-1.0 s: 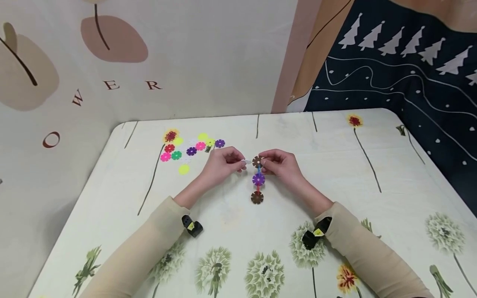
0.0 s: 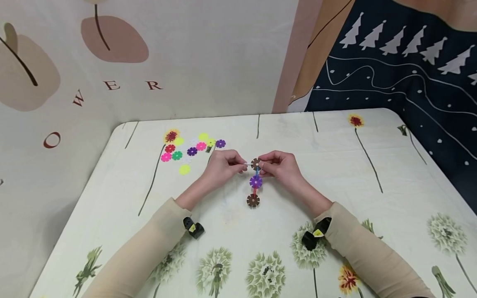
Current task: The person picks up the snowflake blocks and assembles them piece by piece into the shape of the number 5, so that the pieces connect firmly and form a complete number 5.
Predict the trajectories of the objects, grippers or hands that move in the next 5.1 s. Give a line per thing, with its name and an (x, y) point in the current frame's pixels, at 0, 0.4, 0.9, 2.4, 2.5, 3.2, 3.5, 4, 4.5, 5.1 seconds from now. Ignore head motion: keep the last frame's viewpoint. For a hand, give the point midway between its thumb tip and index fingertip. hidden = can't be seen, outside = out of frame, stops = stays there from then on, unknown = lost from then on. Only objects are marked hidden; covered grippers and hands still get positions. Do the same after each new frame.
snowflake block chain (brown, red, purple, blue): (256, 181) (255, 182) (256, 180) (257, 179) (257, 179) (263, 180) (264, 179) (264, 179) (265, 178) (267, 176)
white snowflake block: (248, 165) (249, 165) (248, 163) (250, 162) (250, 162) (255, 163) (257, 162) (257, 161) stops
yellow snowflake block: (184, 170) (184, 170) (184, 170) (184, 170) (184, 170) (184, 170) (184, 170) (185, 169) (186, 170) (212, 173)
left hand: (240, 166) (241, 167) (238, 164) (240, 163) (241, 163) (203, 159) (180, 162) (175, 168) (179, 171) (204, 171)

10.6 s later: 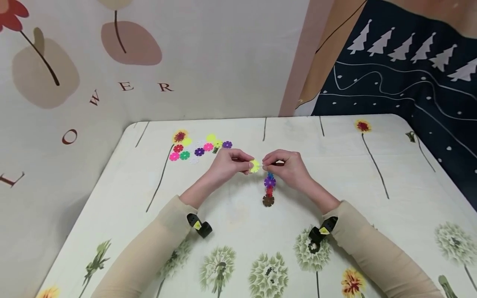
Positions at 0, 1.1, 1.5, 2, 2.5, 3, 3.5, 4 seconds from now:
white snowflake block: hidden hidden hidden hidden hidden (191, 159) (205, 162) (229, 169)
left hand: (246, 163) (244, 163) (244, 165) (219, 155) (185, 159) (186, 159) (198, 161) (223, 168)

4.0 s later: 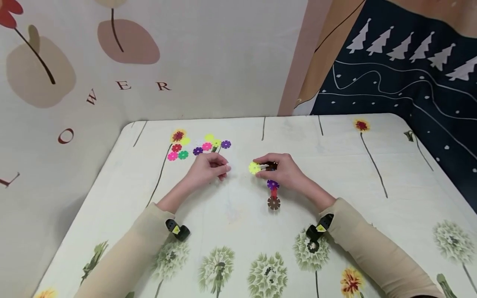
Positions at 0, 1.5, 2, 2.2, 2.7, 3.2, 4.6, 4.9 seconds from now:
white snowflake block: (228, 168) (248, 168) (247, 169) (247, 169) (247, 169) (249, 168) (254, 166) (254, 166)
left hand: (222, 168) (240, 171) (239, 170) (238, 170) (237, 169) (238, 168) (177, 153) (178, 155)

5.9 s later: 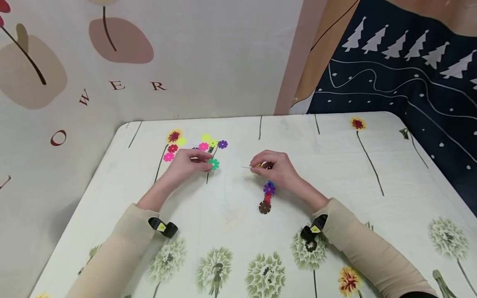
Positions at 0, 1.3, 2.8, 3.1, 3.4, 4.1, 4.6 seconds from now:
snowflake block chain (brown, red, purple, blue): (269, 189) (267, 192) (267, 195) (264, 195) (264, 195) (256, 204) (253, 207)
yellow snowflake block: (258, 166) (256, 170) (254, 178) (255, 176) (256, 176) (256, 179) (258, 182)
green snowflake block: (213, 165) (235, 174) (239, 172) (238, 170) (240, 166) (244, 166) (249, 167)
left hand: (206, 162) (230, 169) (234, 168) (234, 166) (231, 163) (235, 163) (232, 160)

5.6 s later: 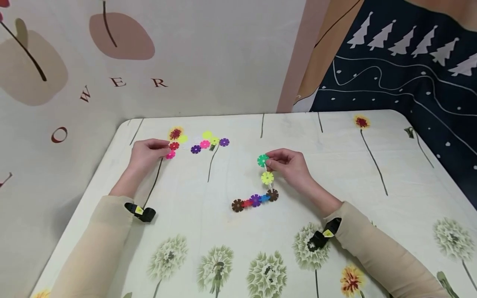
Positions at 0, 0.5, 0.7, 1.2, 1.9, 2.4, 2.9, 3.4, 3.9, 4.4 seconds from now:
pink snowflake block: (171, 154) (171, 154) (171, 156) (179, 158) (232, 165) (250, 165) (251, 162) stops
left hand: (162, 146) (164, 154) (166, 156) (173, 155) (225, 163) (243, 164) stops

